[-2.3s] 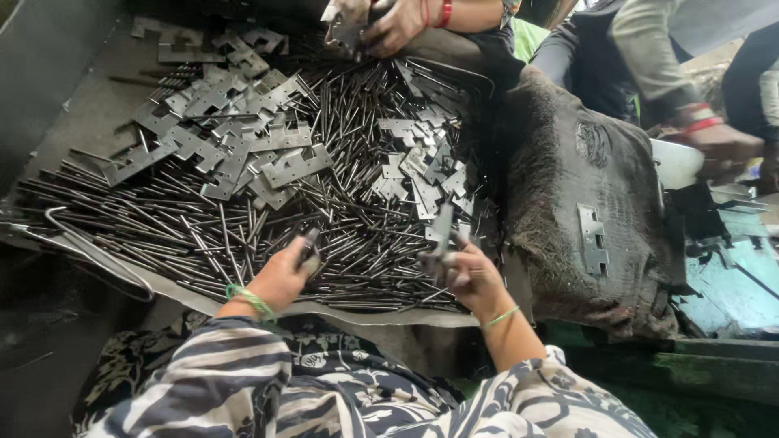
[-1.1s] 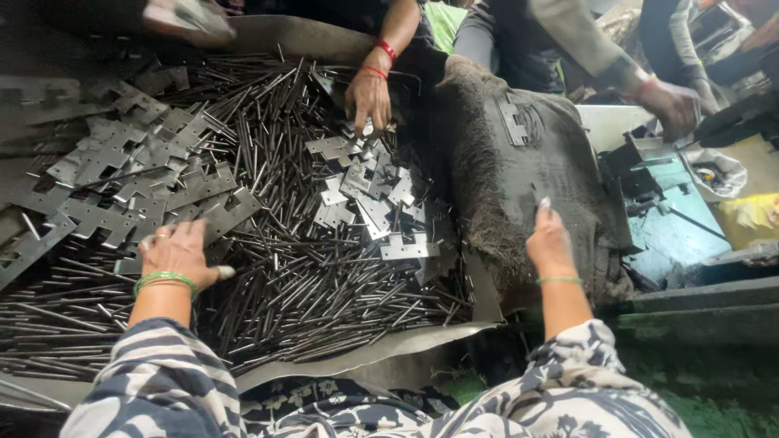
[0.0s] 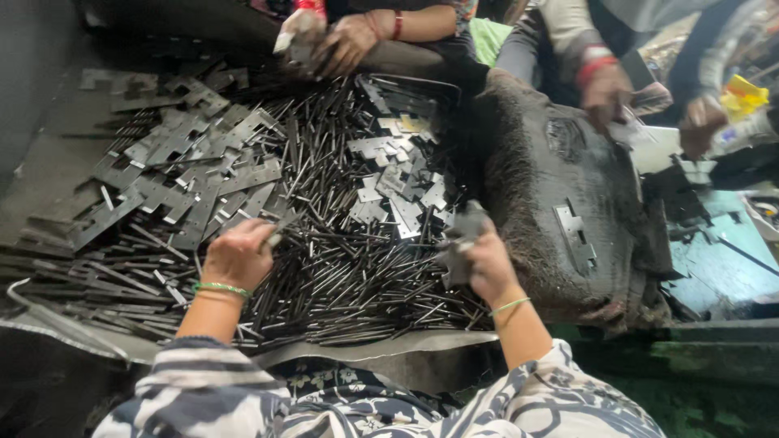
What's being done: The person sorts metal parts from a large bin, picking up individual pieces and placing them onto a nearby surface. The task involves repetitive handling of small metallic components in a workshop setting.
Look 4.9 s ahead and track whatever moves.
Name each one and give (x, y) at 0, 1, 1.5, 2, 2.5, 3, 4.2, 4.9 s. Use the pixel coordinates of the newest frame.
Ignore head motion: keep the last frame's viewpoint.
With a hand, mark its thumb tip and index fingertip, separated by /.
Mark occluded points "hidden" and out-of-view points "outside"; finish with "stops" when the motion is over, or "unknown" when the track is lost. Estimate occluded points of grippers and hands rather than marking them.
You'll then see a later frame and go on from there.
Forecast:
notched hinge plate: (464, 237) (302, 268) (550, 200) (561, 216) (561, 216) hidden hidden hidden
notched hinge plate: (280, 227) (322, 262) (550, 200) (543, 207) hidden hidden hidden hidden
notched hinge plate: hidden hidden (250, 210) (288, 262) (253, 274) (251, 291) (587, 197) (565, 215)
notched hinge plate: hidden hidden hidden hidden (406, 211) (377, 260) (591, 197) (575, 217)
left hand: (266, 239)/(273, 226) (334, 278)/(335, 267) (264, 261)/(244, 234) (277, 287)/(275, 268) (267, 309)/(262, 266) (254, 294)/(269, 266) (249, 246)/(235, 220) (265, 291)/(267, 275)
right hand: (457, 243)/(463, 211) (351, 288)/(339, 265) (557, 215)/(561, 189) (448, 274)/(435, 255) (414, 219)/(393, 193) (393, 272)/(385, 258) (585, 215)/(594, 191) (447, 249)/(469, 203)

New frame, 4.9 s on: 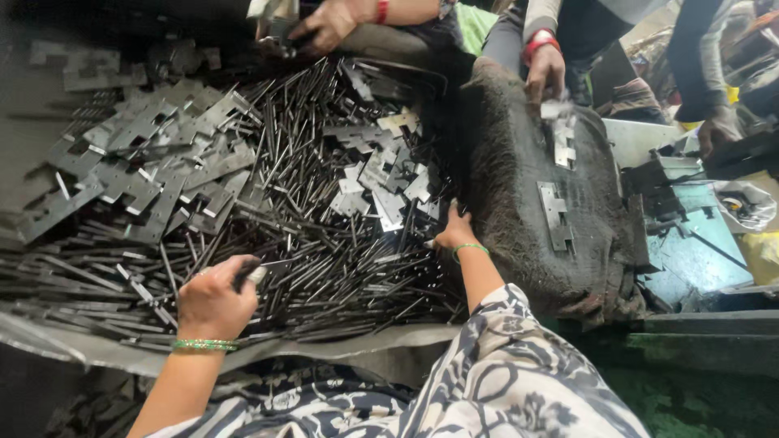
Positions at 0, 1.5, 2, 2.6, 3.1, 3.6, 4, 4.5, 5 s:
notched hinge plate: (258, 271) (260, 294) (252, 298) (249, 298) (250, 295) (253, 291) (244, 250) (245, 265) (445, 244)
bunch of hinge plates: hidden (452, 237) (341, 286) stops
notched hinge plate: hidden hidden hidden hidden hidden hidden hidden (392, 271) (448, 241)
left hand: (249, 279)/(252, 263) (233, 308)/(227, 295) (230, 310)/(228, 295) (239, 318)/(230, 303) (242, 320)/(231, 298) (253, 298)/(240, 278) (229, 265)/(217, 258) (248, 278)/(253, 263) (211, 293)/(208, 289)
right hand: (435, 244)/(459, 199) (446, 250)/(451, 225) (467, 255)/(474, 214) (463, 254)/(452, 228) (468, 244)/(463, 229) (474, 269)/(476, 262) (487, 242)/(484, 227) (416, 264)/(409, 244) (454, 225)/(451, 220)

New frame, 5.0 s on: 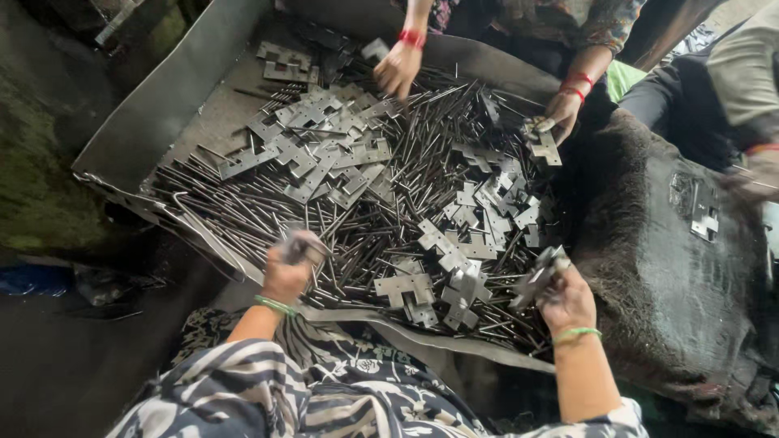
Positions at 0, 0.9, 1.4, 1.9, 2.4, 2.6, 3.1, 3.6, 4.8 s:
notched hinge plate: (539, 277) (618, 238) (672, 297) hidden hidden hidden hidden hidden hidden
notched hinge plate: (544, 275) (620, 246) (677, 299) hidden hidden hidden hidden hidden hidden
notched hinge plate: hidden hidden (310, 177) (265, 226) (518, 263) (513, 248) (442, 267) (491, 291) hidden
notched hinge plate: hidden hidden hidden hidden (344, 240) (331, 241) (343, 262) (385, 250) hidden
bent metal rod: (209, 234) (209, 234) (209, 234) (209, 234) (209, 234) (209, 234) hidden hidden (340, 209)
left hand: (322, 260)/(321, 256) (321, 221)/(310, 194) (298, 219)/(298, 194) (246, 215)/(244, 208) (333, 242)/(336, 238) (341, 243)/(343, 240) (354, 258)/(358, 242) (354, 246)/(355, 241) (332, 314)/(336, 293)
right hand: (552, 263)/(549, 258) (615, 275)/(622, 255) (535, 278)/(535, 261) (428, 291)/(423, 272) (540, 278)/(543, 261) (537, 273)/(537, 252) (452, 300)/(451, 265) (502, 292)/(492, 265) (334, 263)/(331, 229)

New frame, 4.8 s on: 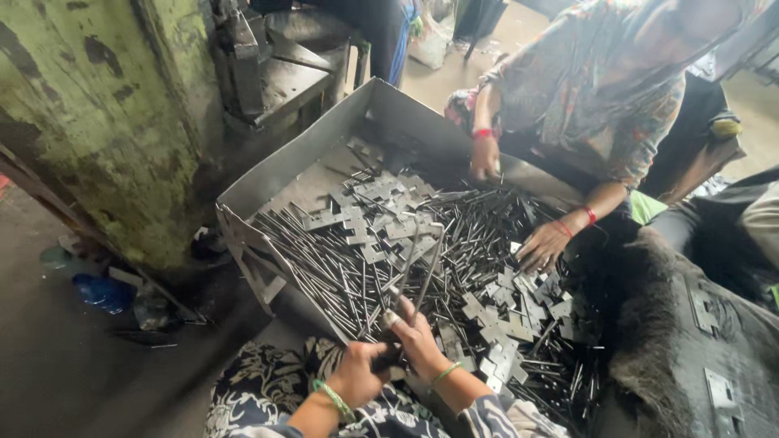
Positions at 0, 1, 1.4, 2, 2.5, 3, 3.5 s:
bent metal rod: (416, 268) (375, 208) (405, 273) (439, 224) (439, 264) (471, 299) (462, 282)
left hand: (389, 361)/(395, 343) (366, 281)/(366, 262) (380, 279)/(363, 255) (382, 282)/(367, 261) (380, 281)/(366, 263) (407, 315)/(397, 277) (416, 326)/(414, 292)
right hand: (395, 318)/(395, 290) (389, 239)/(396, 204) (447, 321)/(446, 279) (455, 267)/(470, 232) (473, 310)/(477, 274) (503, 377)/(513, 332) (463, 303)/(476, 289)

